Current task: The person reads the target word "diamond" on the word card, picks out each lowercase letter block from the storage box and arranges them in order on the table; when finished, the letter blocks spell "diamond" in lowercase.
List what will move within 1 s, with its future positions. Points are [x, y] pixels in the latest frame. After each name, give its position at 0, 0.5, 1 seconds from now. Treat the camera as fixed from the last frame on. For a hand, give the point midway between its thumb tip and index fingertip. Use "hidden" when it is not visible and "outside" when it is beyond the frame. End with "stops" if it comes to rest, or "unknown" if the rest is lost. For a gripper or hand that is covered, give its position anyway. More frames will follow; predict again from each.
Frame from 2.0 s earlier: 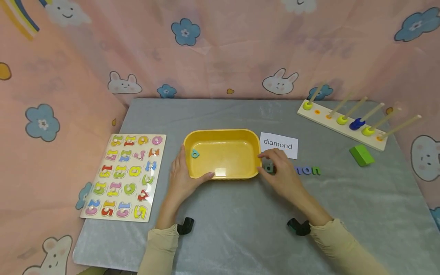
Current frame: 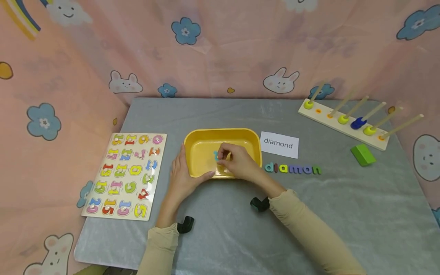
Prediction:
light teal letter d block: [217, 157] [264, 162] [328, 164]
right hand: [225, 161] [266, 161] [332, 164]

